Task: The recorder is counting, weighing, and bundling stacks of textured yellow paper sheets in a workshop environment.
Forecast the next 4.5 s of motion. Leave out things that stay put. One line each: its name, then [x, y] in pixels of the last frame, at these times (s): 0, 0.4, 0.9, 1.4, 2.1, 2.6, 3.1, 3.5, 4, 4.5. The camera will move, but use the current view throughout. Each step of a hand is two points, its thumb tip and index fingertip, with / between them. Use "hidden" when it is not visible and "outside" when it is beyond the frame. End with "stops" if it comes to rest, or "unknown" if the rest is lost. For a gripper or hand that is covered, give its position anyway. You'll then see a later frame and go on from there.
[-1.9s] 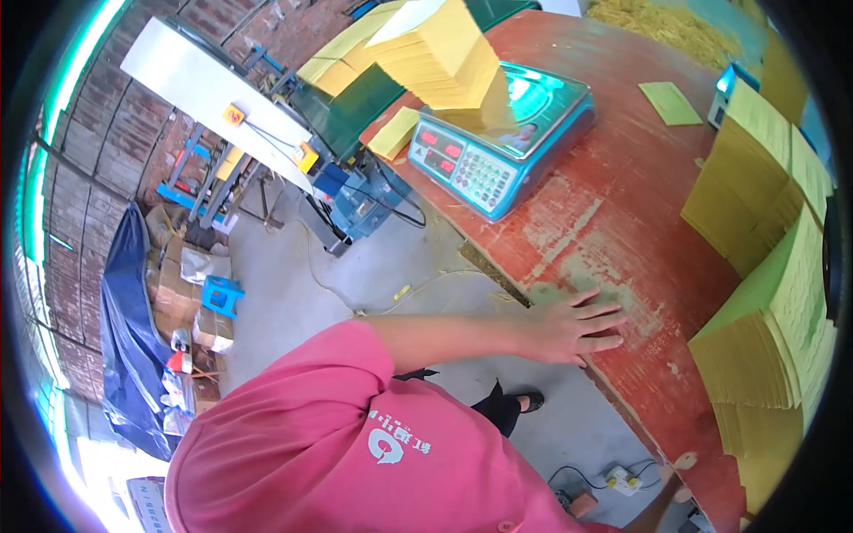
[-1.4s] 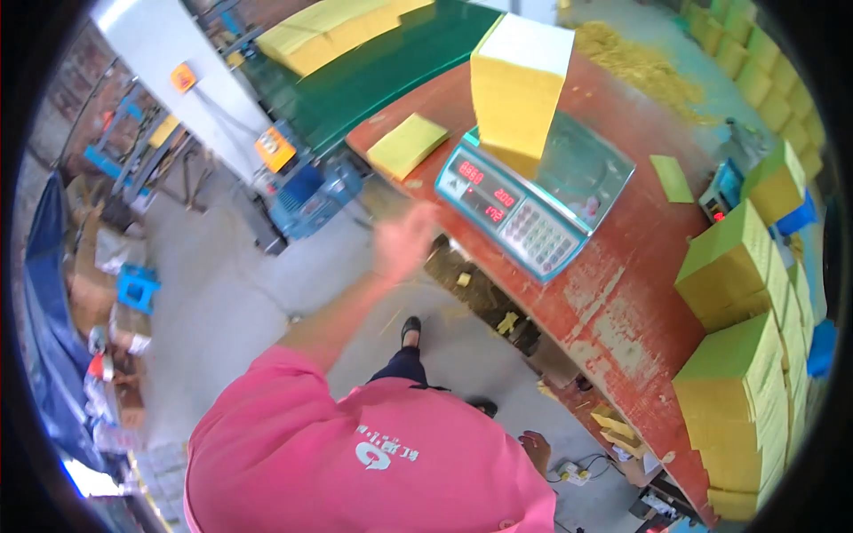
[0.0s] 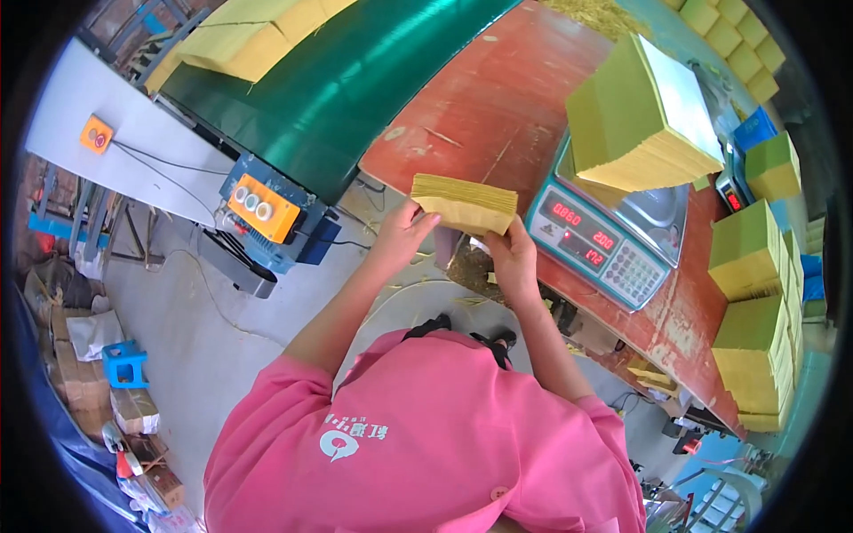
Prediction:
small stack of embossed yellow paper: [464, 205] [456, 195] [523, 201] [490, 157] [596, 91] [640, 61] [619, 58] [622, 55] [619, 62] [616, 63]
white paper sheet: [681, 99] [681, 99] [681, 99] [681, 99] [720, 201] [672, 286] [677, 289] [676, 288] [680, 288] [685, 290]
left hand: [439, 217]/[438, 206] [433, 214]/[435, 193] [486, 225]/[495, 209] [422, 198]/[446, 154] [566, 105]/[560, 87] [655, 42]/[643, 51] [634, 52]/[608, 50] [638, 42]/[619, 43] [638, 52]/[615, 45] [632, 55]/[602, 39]
right hand: [492, 234]/[491, 215] [487, 232]/[492, 216] [536, 250]/[526, 224] [721, 138]/[717, 144] [720, 216]/[718, 211] [674, 292]/[676, 281] stops

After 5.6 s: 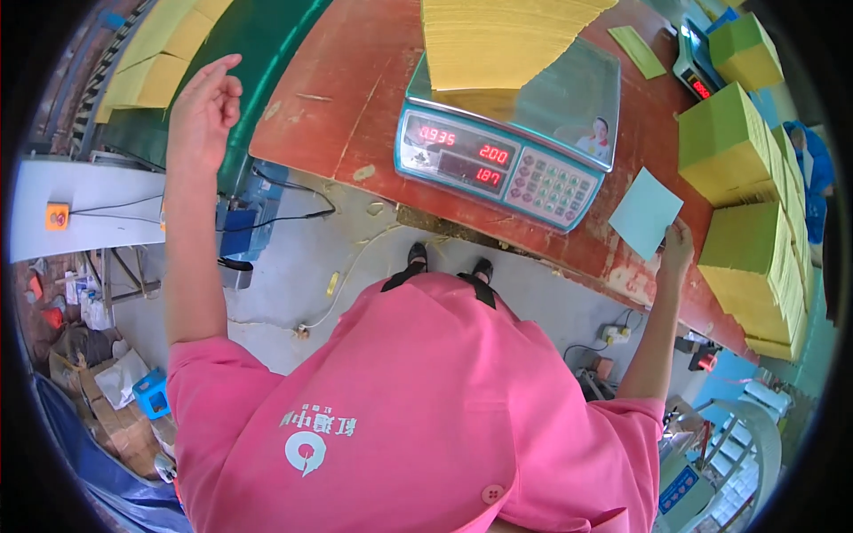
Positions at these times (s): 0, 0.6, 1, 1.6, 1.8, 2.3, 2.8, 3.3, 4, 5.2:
white paper sheet: [645, 213] [654, 217] [654, 217] [654, 217] [654, 217] [654, 217] [654, 217] [676, 221] [698, 232] [710, 324]
thin batch of yellow sheets: hidden hidden outside outside hidden [650, 209] [645, 108] stops
left hand: [223, 66]/[239, 59] outside outside outside outside [467, 243]/[477, 213] [381, 262]/[386, 247] [456, 247]/[465, 233] [630, 259]/[643, 235] [650, 275]/[647, 247]
right hand: [669, 227]/[669, 217] [674, 231]/[675, 218] [653, 211]/[648, 197] [655, 190]/[646, 178] [728, 169]/[674, 120] [655, 224]/[655, 205] [653, 111]/[649, 102] [638, 195]/[653, 178] [617, 316]/[618, 302] [649, 327]/[652, 313]

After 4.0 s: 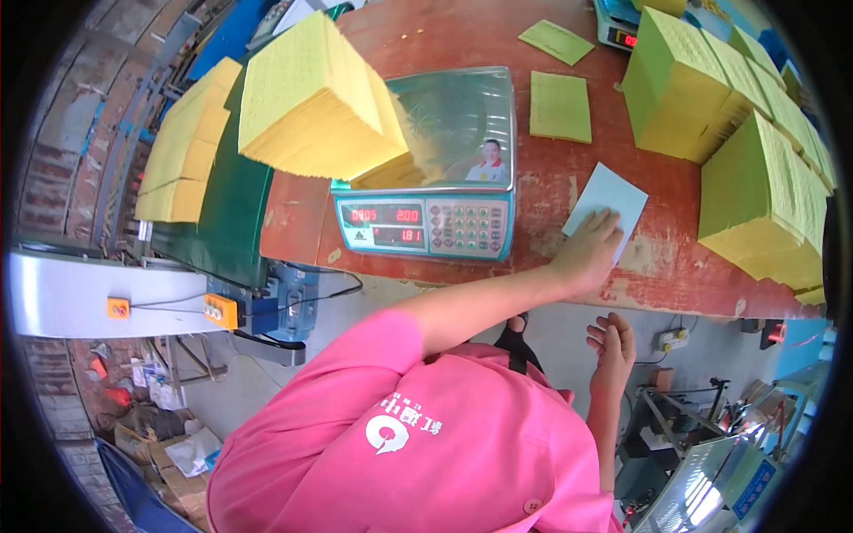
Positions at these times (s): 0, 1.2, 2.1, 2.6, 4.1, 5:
white paper sheet: [606, 211] [654, 321] [257, 73] [268, 76] [110, 207] hidden
tall stack of yellow paper: [320, 104] [320, 104] [320, 104] [320, 104] [318, 151] [427, 285]
left hand: [611, 264]/[617, 233] [622, 275]/[613, 246] [266, 53]/[259, 75] [288, 49]/[276, 36] [296, 120]/[314, 99] [371, 208]/[397, 188]
right hand: [613, 329]/[613, 314] [646, 333]/[648, 316] [329, 38]/outside [345, 42]/[343, 16] [425, 231]/[413, 221] [476, 374]/[523, 349]

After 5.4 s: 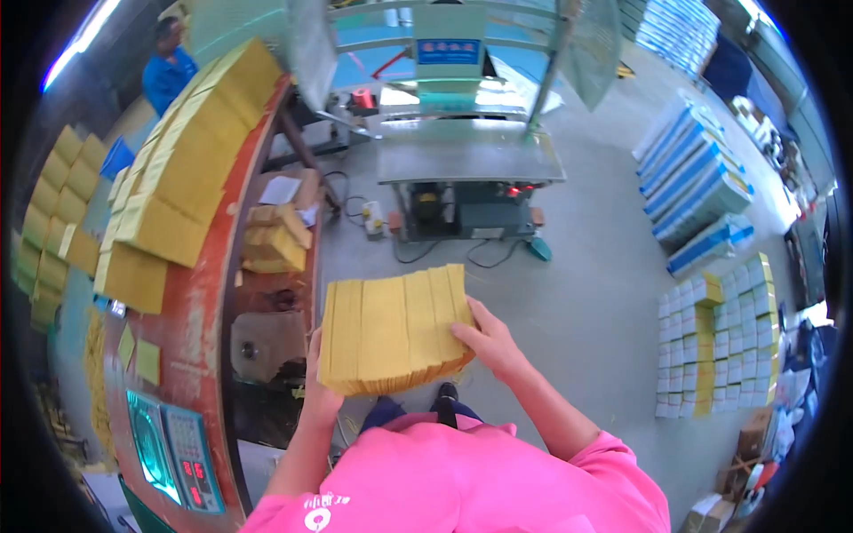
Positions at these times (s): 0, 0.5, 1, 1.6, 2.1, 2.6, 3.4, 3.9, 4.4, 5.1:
tall stack of yellow paper: [396, 329] [496, 136] [485, 134] [493, 106] [503, 110] [498, 106] [502, 118] [495, 110] [495, 132] [493, 133]
left hand: [352, 352]/[346, 325] [451, 148]/[453, 140] [429, 139]/[434, 144] [440, 142]/[443, 143] [461, 130]/[456, 130] [459, 140]/[453, 135] [462, 124]/[456, 126] [450, 120]/[454, 125] [454, 125]/[455, 146] [442, 133]/[455, 141]
right hand: [453, 328]/[459, 297] [538, 148]/[543, 131] [527, 126]/[527, 137] [529, 116]/[527, 98] [540, 127]/[545, 114] [501, 102]/[502, 81] [560, 122]/[561, 110] [528, 124]/[530, 117] [528, 125]/[529, 134] [525, 126]/[524, 124]

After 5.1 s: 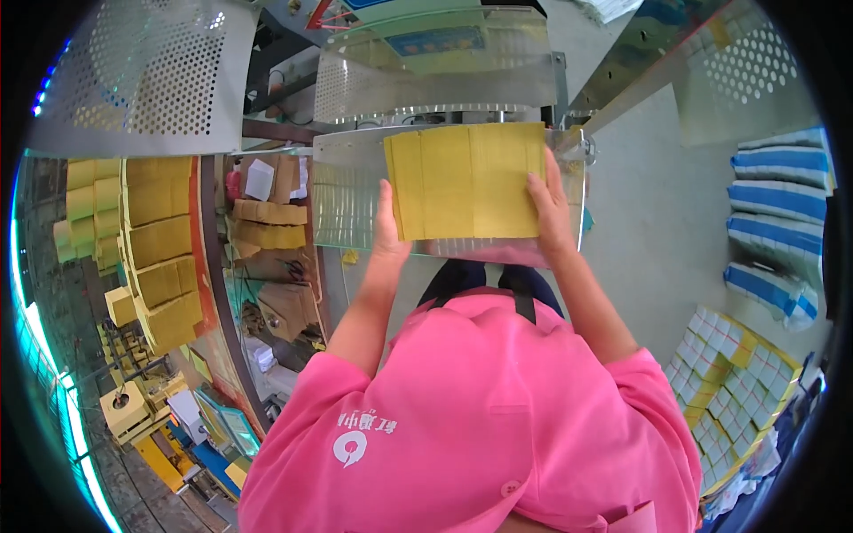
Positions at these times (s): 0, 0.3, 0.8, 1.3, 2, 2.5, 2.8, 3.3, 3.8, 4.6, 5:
white paper sheet: hidden hidden hidden hidden hidden hidden hidden hidden [498, 198] [645, 422] hidden
tall stack of yellow paper: [467, 181] [438, 143] [457, 108] [462, 106] [467, 108] [470, 109] [464, 114] [431, 176] [431, 215] [635, 402] [688, 401]
left hand: [380, 183]/[412, 174] [351, 147]/[385, 134] [387, 105]/[404, 95] [391, 109]/[398, 90] [399, 107]/[418, 101] [405, 106]/[428, 100] [400, 112]/[425, 107] [331, 171]/[353, 172] [388, 182]/[408, 185] [660, 377]/[654, 376] [720, 371]/[709, 374]
right hand: [529, 177]/[539, 148] [497, 150]/[522, 111] [516, 111]/[525, 88] [523, 113]/[532, 89] [520, 107]/[523, 93] [518, 109]/[520, 97] [513, 113]/[520, 98] [523, 192]/[527, 197] [502, 216]/[498, 206] [644, 429]/[647, 415] [686, 429]/[685, 415]

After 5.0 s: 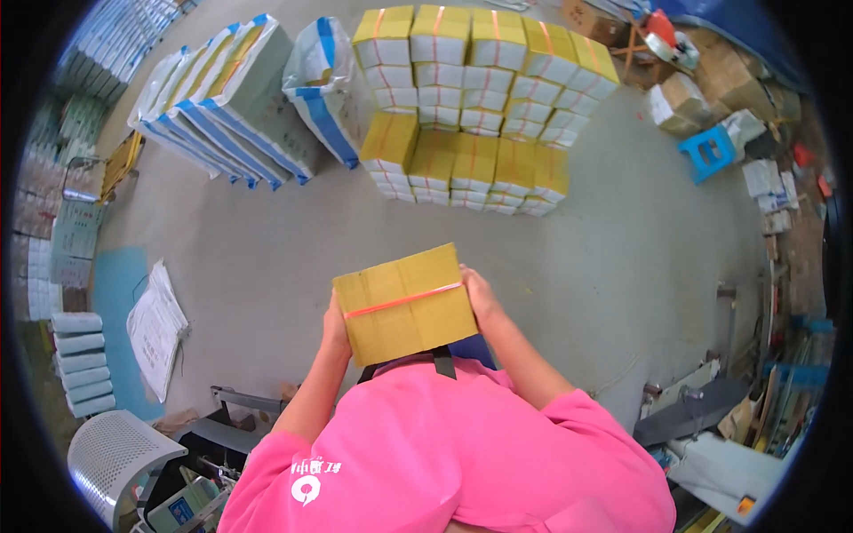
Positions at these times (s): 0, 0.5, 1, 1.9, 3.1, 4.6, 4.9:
tall stack of yellow paper: [405, 304] [440, 204] [441, 149] [435, 147] hidden hidden hidden
left hand: [337, 288]/[359, 287] [386, 215]/[410, 208] [405, 172]/[419, 171] [472, 362]/[472, 371] [502, 476]/[503, 461] outside outside
right hand: [460, 268]/[446, 270] [452, 157]/[448, 173] [439, 125]/[441, 133] [473, 210]/[474, 212] [333, 473]/[332, 471] outside outside

